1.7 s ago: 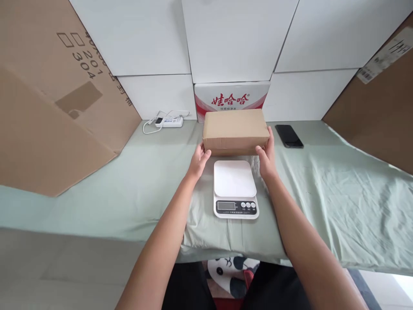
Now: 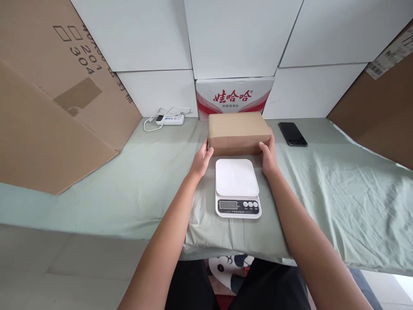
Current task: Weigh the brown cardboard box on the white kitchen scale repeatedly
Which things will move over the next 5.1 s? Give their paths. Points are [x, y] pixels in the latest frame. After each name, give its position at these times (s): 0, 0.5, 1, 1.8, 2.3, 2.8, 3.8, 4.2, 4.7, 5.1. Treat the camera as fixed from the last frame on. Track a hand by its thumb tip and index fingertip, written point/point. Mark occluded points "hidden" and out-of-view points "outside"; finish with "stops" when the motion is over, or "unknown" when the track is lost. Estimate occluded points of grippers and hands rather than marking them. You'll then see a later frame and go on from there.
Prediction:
right hand: [258, 144]/[265, 129] [259, 144]/[265, 129] [258, 144]/[262, 130] [259, 144]/[262, 131] [260, 144]/[260, 133] [259, 145]/[259, 135] stops

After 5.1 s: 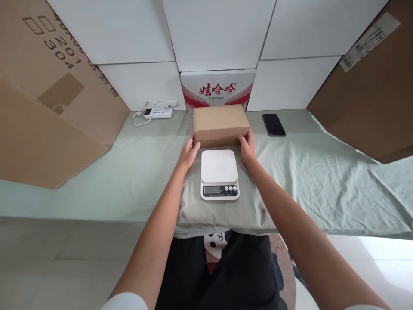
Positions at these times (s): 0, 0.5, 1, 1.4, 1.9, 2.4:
brown cardboard box: [220, 126] [222, 124] [224, 120] [227, 133] [223, 150] [223, 149]
left hand: [200, 141]/[198, 132] [202, 139]/[199, 128] [199, 139]/[197, 123] [195, 159]/[191, 139] [192, 172]/[189, 151] unknown
right hand: [238, 136]/[240, 128] [237, 136]/[244, 121] [239, 141]/[258, 119] [245, 156]/[266, 131] [241, 173]/[256, 150] [245, 176]/[265, 151]

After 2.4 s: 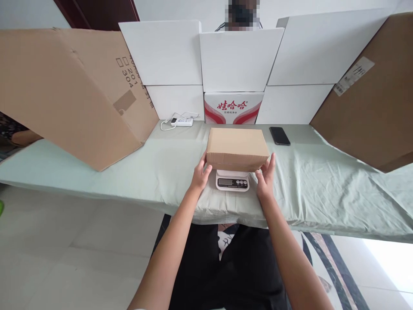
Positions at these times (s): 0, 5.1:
brown cardboard box: [237, 149] [236, 129]
right hand: [254, 171]/[272, 152] [248, 140]/[259, 126]

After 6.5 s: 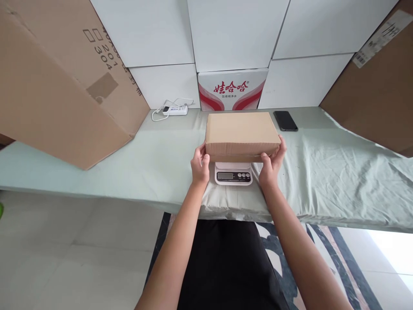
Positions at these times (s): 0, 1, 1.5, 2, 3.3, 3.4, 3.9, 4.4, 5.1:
brown cardboard box: [242, 137] [235, 113] [235, 120] [235, 119] [243, 105] [240, 113] [238, 119] [238, 120] [249, 123]
left hand: [207, 153]/[207, 142] [207, 124]/[212, 123] unknown
right hand: [261, 155]/[277, 136] [252, 123]/[260, 108] [252, 126]/[260, 112] [253, 125]/[259, 112] [263, 119]/[280, 93] [258, 122]/[273, 99] [252, 126]/[264, 111] [253, 127]/[264, 113] [265, 145]/[286, 120]

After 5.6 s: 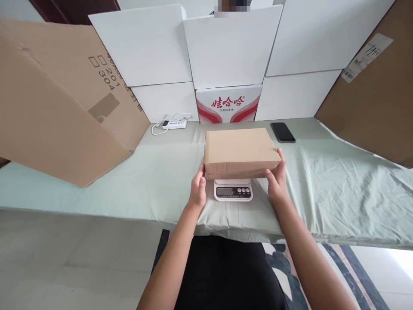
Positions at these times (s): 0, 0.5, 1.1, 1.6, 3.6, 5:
brown cardboard box: [241, 153] [241, 123] [237, 132] [238, 134] [238, 125] [236, 134]
left hand: [201, 175]/[206, 158] [201, 142]/[211, 133] [209, 140]/[214, 133] [208, 139]/[215, 133] [202, 137]/[209, 131] unknown
right hand: [262, 170]/[277, 148] [264, 142]/[273, 120] [257, 138]/[262, 126] [256, 139]/[259, 130] [263, 135]/[268, 115] [253, 139]/[260, 126]

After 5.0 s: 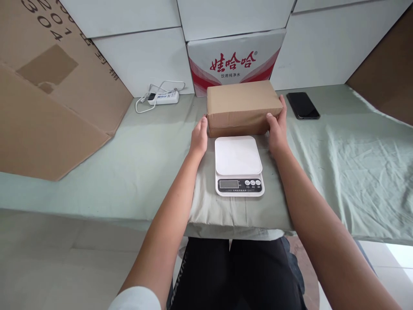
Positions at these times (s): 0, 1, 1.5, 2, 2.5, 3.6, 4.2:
brown cardboard box: [243, 108] [244, 107] [243, 106] [258, 129] [255, 136] [242, 107] [241, 106]
right hand: [267, 114]/[277, 95] [265, 112]/[270, 100] [264, 115]/[271, 97] [278, 158]/[311, 121] [289, 162]/[312, 130] [263, 115]/[276, 94] [262, 115]/[272, 98]

